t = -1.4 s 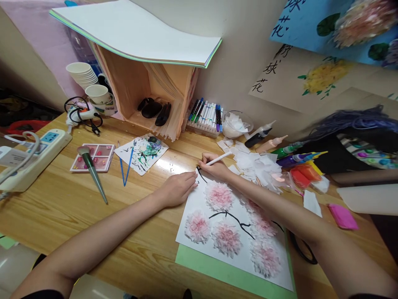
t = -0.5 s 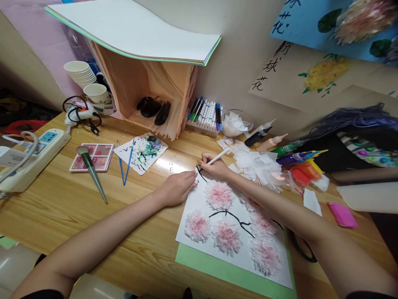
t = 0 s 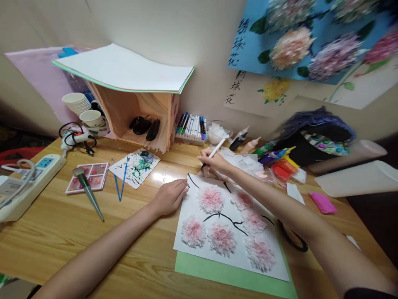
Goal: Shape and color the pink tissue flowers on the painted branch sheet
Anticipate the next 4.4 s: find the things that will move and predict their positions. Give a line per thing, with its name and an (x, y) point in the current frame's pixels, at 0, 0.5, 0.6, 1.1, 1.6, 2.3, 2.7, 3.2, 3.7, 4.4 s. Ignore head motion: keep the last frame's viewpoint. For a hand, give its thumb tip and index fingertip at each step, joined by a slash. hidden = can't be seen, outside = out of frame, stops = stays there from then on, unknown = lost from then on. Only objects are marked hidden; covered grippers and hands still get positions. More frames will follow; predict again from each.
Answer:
white marker pen: (215, 151) (328, 243) (315, 268) (307, 275) (325, 256) (217, 209) (215, 203) (231, 248) (283, 221) (258, 211)
white sheet with pink tissue flowers: (229, 223) (239, 230) (241, 233) (242, 234) (233, 224) (227, 238) (227, 238) (227, 238) (219, 214) (172, 225)
left hand: (186, 190)/(189, 191) (182, 191)/(181, 200) (184, 196)/(181, 203) (195, 195)/(192, 199) (181, 183)/(182, 182) (183, 194)/(184, 190) (185, 198)/(186, 198) (197, 224)/(198, 227) (176, 181)/(173, 178) (136, 200)/(123, 206)
right hand: (198, 158)/(209, 161) (305, 222)/(293, 221) (299, 241)/(290, 238) (289, 251)/(279, 243) (300, 232)/(289, 223) (204, 201)/(203, 202) (197, 199)/(200, 203) (213, 240)/(212, 240) (273, 210)/(262, 205) (248, 210)/(239, 204)

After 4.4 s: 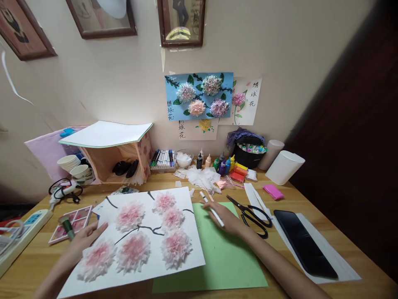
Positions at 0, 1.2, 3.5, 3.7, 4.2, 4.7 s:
white marker pen: (213, 211) (205, 184) (227, 209) stops
white sheet with pink tissue flowers: (142, 235) (140, 229) (180, 209) stops
small flower-shaped paint palette: (126, 192) (126, 192) (124, 199) (122, 202) (134, 200) (163, 201)
left hand: (114, 223)/(104, 234) (111, 224)/(106, 232) (118, 198)/(114, 196) (115, 197)/(113, 196) (133, 196)/(132, 197) (158, 195)/(156, 197)
right hand: (210, 214)/(203, 212) (199, 183)/(194, 183) unknown

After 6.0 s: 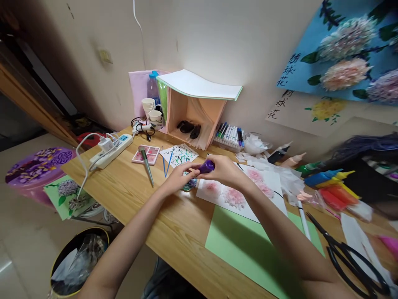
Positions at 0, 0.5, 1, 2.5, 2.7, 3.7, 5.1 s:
purple paint bottle: (206, 167) (200, 170) stops
left hand: (200, 170)/(203, 167) (202, 176)/(201, 163) (203, 179)/(195, 167) (205, 178)/(195, 170) (205, 179)/(195, 171) (204, 179)/(194, 170) (200, 175)/(196, 171)
right hand: (198, 175)/(204, 170) (197, 174)/(195, 172) (196, 175)/(194, 173) (199, 176)/(196, 175) stops

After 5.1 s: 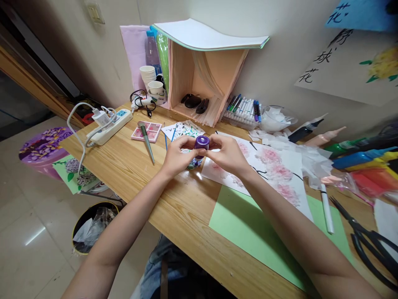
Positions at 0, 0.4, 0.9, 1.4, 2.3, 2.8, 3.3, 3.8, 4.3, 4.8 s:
purple paint bottle: (201, 144) (201, 145) (202, 145) (205, 143) (218, 118) (210, 122) (205, 133) (208, 133) stops
left hand: (205, 150)/(200, 147) (206, 151)/(198, 148) (206, 152)/(198, 150) (197, 137)/(201, 137) (223, 120)/(220, 114) (212, 113)/(215, 116) (210, 116)/(212, 123) (211, 120)/(209, 122) (212, 118)/(213, 117) (212, 118)/(217, 119)
right hand: (201, 152)/(202, 150) (203, 152)/(200, 150) (202, 152)/(201, 150) (200, 149)/(202, 145) (212, 128)/(209, 122) (205, 133)/(200, 132) (198, 147)/(195, 142) (201, 143)/(201, 133) (199, 142)/(200, 136) (199, 143)/(200, 139)

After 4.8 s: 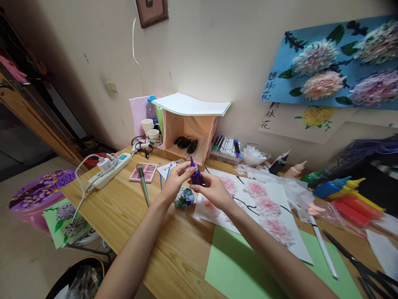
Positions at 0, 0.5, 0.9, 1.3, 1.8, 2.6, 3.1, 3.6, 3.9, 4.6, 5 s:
purple paint bottle: (196, 175) (193, 182) (203, 177) (319, 177) (326, 183) (326, 188) (325, 192) stops
white paint bottle: hidden hidden hidden hidden hidden (294, 150) (304, 143) (235, 151) (199, 162) (193, 178) (194, 182)
left hand: (196, 167)/(201, 165) (189, 168)/(196, 170) (200, 166)/(207, 165) (332, 174)/(318, 158) (341, 178)/(339, 170) (296, 154)/(307, 154) (284, 167)/(300, 168) (236, 145)/(236, 154) (205, 174)/(199, 169) (201, 187)/(201, 177) (203, 191)/(200, 185)
right hand: (189, 186)/(190, 181) (190, 187)/(185, 186) (198, 180)/(200, 183) (314, 181)/(307, 172) (317, 185)/(328, 183) (287, 145)/(290, 143) (312, 139)/(310, 141) (262, 168)/(250, 167) (199, 178)/(199, 168) (187, 188)/(187, 180) (192, 189)/(189, 185)

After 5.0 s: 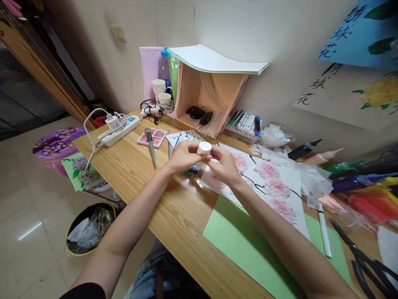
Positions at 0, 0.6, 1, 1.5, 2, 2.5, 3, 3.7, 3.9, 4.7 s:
white paint bottle: (204, 150) (205, 152) (205, 152) (205, 152) (205, 152) (204, 151) (214, 143) (261, 112) (309, 111) (325, 132)
left hand: (214, 159)/(211, 154) (212, 158)/(210, 158) (213, 158)/(206, 161) (212, 158)/(209, 159) (211, 158)/(208, 159) (212, 158)/(210, 155) (199, 134)/(206, 134) (285, 116)/(273, 114) (348, 118)/(320, 119) (355, 144)/(329, 117)
right hand: (201, 157)/(198, 153) (199, 156)/(201, 157) (199, 156)/(202, 158) (199, 155)/(201, 156) (199, 156)/(199, 154) (200, 156)/(199, 154) (208, 145)/(210, 142) (272, 119)/(254, 120) (307, 135)/(291, 133) (321, 142)/(324, 143)

